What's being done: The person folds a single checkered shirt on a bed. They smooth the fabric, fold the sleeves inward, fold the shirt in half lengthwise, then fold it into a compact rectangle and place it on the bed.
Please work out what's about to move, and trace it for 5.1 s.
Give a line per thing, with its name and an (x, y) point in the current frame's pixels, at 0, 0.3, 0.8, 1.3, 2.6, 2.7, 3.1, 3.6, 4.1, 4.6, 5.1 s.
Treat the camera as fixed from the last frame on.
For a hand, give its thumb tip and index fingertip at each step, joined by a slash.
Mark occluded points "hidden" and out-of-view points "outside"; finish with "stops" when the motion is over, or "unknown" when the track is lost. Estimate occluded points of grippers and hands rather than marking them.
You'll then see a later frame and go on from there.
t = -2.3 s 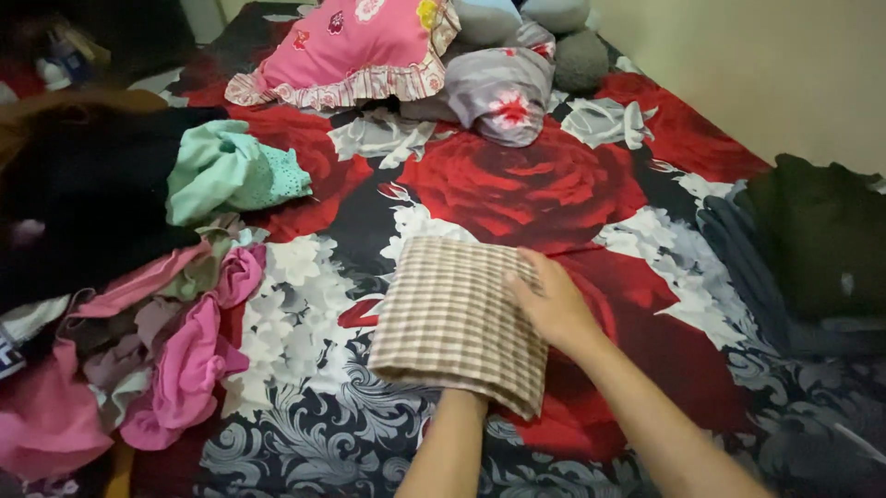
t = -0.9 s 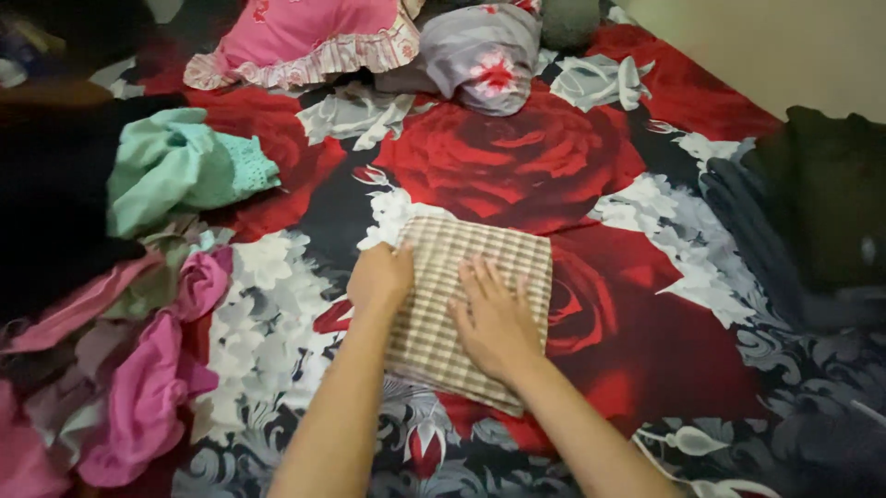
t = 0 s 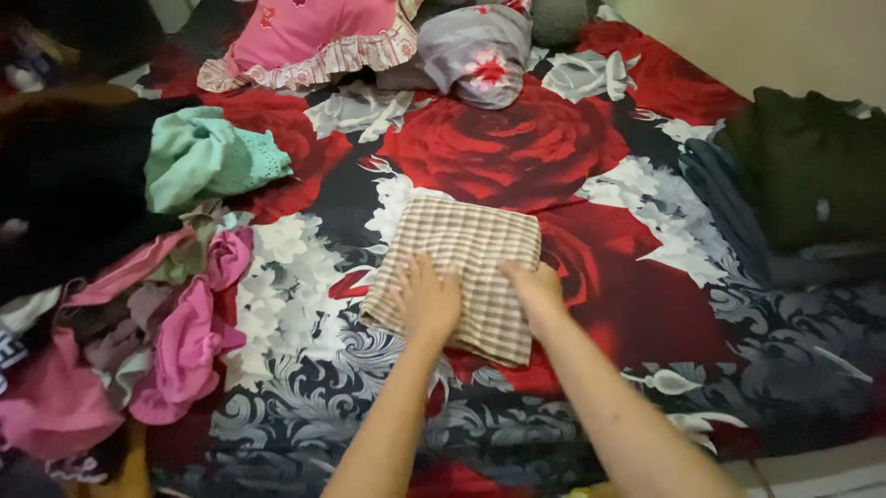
beige checkered shirt: (458, 277) (472, 222) (467, 294) (470, 299) (464, 301) (465, 302) (466, 302) (459, 302) stops
left hand: (453, 266)/(419, 248) (398, 212)/(466, 209) (366, 285)/(373, 295) (389, 293)/(381, 302) (392, 311)/(379, 318) (393, 305)/(378, 315) (396, 285)/(370, 282) (395, 251)/(387, 265) (427, 280)/(418, 256) (450, 284)/(424, 252) (450, 307)/(430, 271)
right hand: (502, 262)/(503, 261) (463, 234)/(461, 197) (458, 319)/(461, 299) (533, 290)/(552, 292) (527, 321)/(536, 340) (525, 317)/(550, 321) (521, 295)/(552, 306) (520, 259)/(528, 266) (470, 268)/(477, 240) (457, 274)/(490, 243) (472, 310)/(493, 266)

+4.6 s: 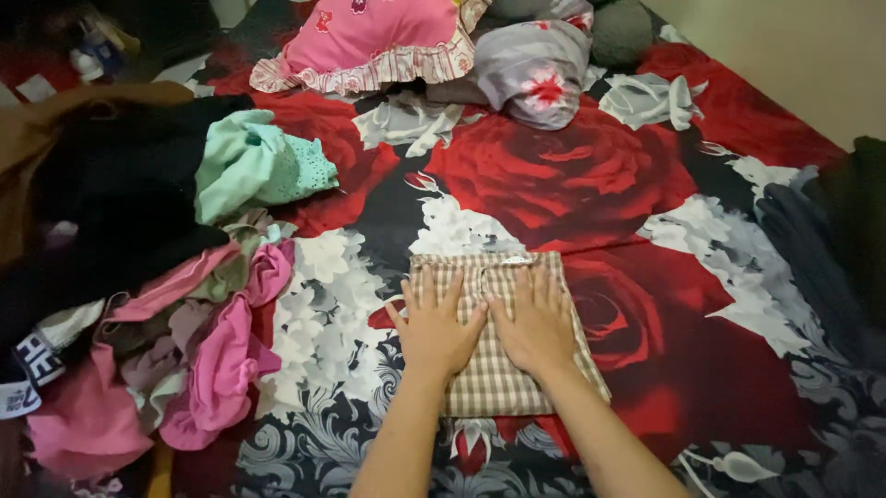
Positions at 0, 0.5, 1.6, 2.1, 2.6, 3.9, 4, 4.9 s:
beige checkered shirt: (498, 333) (498, 333) (498, 333) (498, 333) (498, 333) (487, 340) (479, 339) outside
left hand: (484, 309)/(457, 272) (483, 334)/(464, 293) (480, 304)/(464, 268) (480, 317)/(450, 280) (475, 334)/(440, 295) (443, 311)/(392, 315) (429, 315)/(405, 325) (774, 249)/(777, 235)
right hand: (492, 298)/(527, 266) (506, 338)/(532, 293) (490, 303)/(513, 266) (494, 323)/(524, 281) (503, 341)/(531, 297) (538, 333)/(571, 331) (542, 334)/(569, 332) outside

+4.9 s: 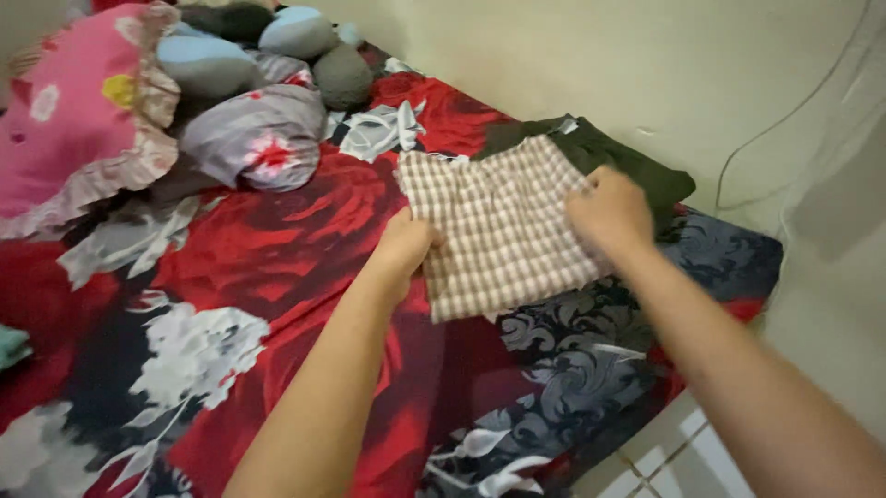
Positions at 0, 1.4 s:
beige checkered shirt: (505, 228) (579, 164)
left hand: (437, 239)/(443, 224) (540, 194)/(518, 153)
right hand: (579, 202)/(584, 199) (566, 178)/(588, 143)

